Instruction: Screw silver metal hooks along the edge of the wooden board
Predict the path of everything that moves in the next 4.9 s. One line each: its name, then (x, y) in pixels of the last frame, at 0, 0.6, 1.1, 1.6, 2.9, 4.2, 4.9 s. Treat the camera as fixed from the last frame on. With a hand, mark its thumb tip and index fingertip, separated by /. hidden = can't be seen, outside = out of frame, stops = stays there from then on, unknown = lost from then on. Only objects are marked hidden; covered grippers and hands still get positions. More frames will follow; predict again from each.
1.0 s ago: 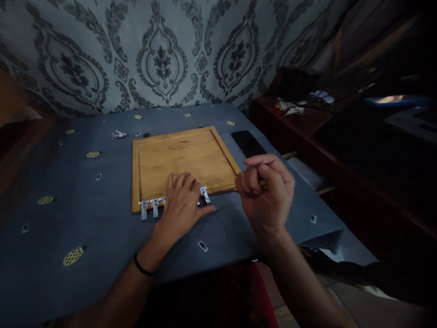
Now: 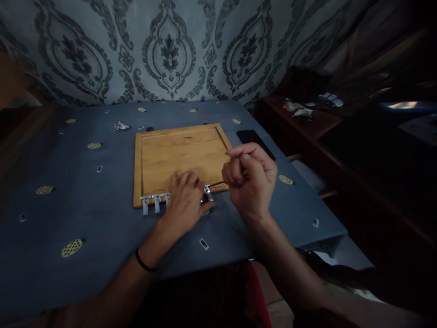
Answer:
yellow-handled screwdriver: (229, 180) (221, 180) (213, 180) stops
right hand: (237, 153)/(231, 154) (226, 153)/(220, 155) (218, 157)/(221, 189) (236, 139)/(224, 177) (221, 141)/(230, 174) (218, 136)/(218, 175) (234, 137)/(227, 179)

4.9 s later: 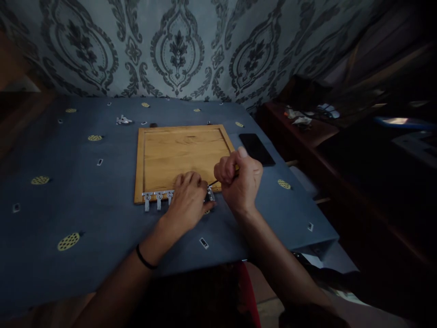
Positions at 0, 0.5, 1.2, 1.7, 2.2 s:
yellow-handled screwdriver: (221, 179) (220, 180) (215, 179) (225, 180) (230, 178)
right hand: (250, 138)/(235, 180) (238, 142)/(231, 182) (215, 151)/(224, 180) (247, 139)/(244, 180) (252, 142)/(249, 180)

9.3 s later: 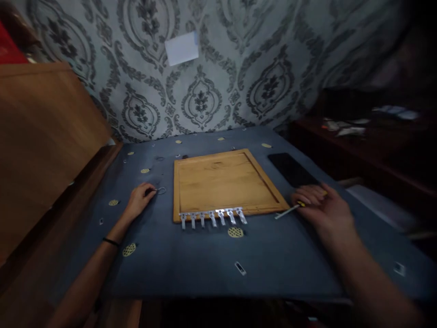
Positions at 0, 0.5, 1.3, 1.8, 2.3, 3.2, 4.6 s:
yellow-handled screwdriver: (299, 206) (299, 207) (316, 235) (293, 229) (288, 227) (281, 224) (291, 229)
silver metal hook: (159, 190) (175, 195) (272, 213) (266, 211) (255, 212) (255, 211) (258, 213)
left hand: (156, 191)/(156, 192) (175, 191)/(170, 190) (263, 203)/(257, 208) (242, 197)/(241, 202) (244, 204)/(241, 209) (245, 207)/(240, 209) (249, 206)/(242, 210)
right hand: (315, 176)/(326, 197) (318, 174)/(324, 195) (274, 220)/(274, 224) (262, 214)/(270, 218) unknown

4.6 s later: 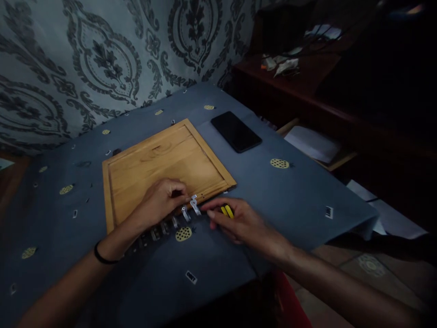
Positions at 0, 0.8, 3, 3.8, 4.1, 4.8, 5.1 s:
yellow-handled screwdriver: (229, 213) (224, 220) (210, 168) (204, 175) (201, 178) (204, 179) (205, 179)
right hand: (200, 212)/(199, 209) (201, 220)/(195, 216) (201, 133)/(223, 181) (190, 147)/(212, 189) (188, 149)/(209, 187) (195, 142)/(213, 188) (195, 143)/(214, 188)

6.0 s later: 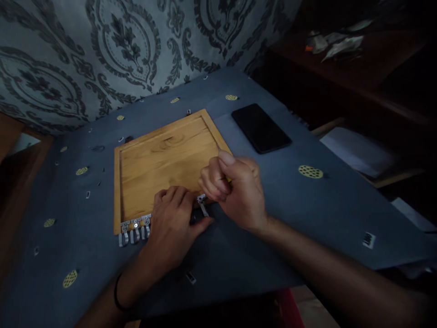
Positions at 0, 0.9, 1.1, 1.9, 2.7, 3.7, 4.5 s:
left hand: (209, 214)/(198, 202) (212, 222)/(195, 199) (201, 236)/(187, 199) (194, 222)/(188, 204) (208, 216)/(200, 198) stops

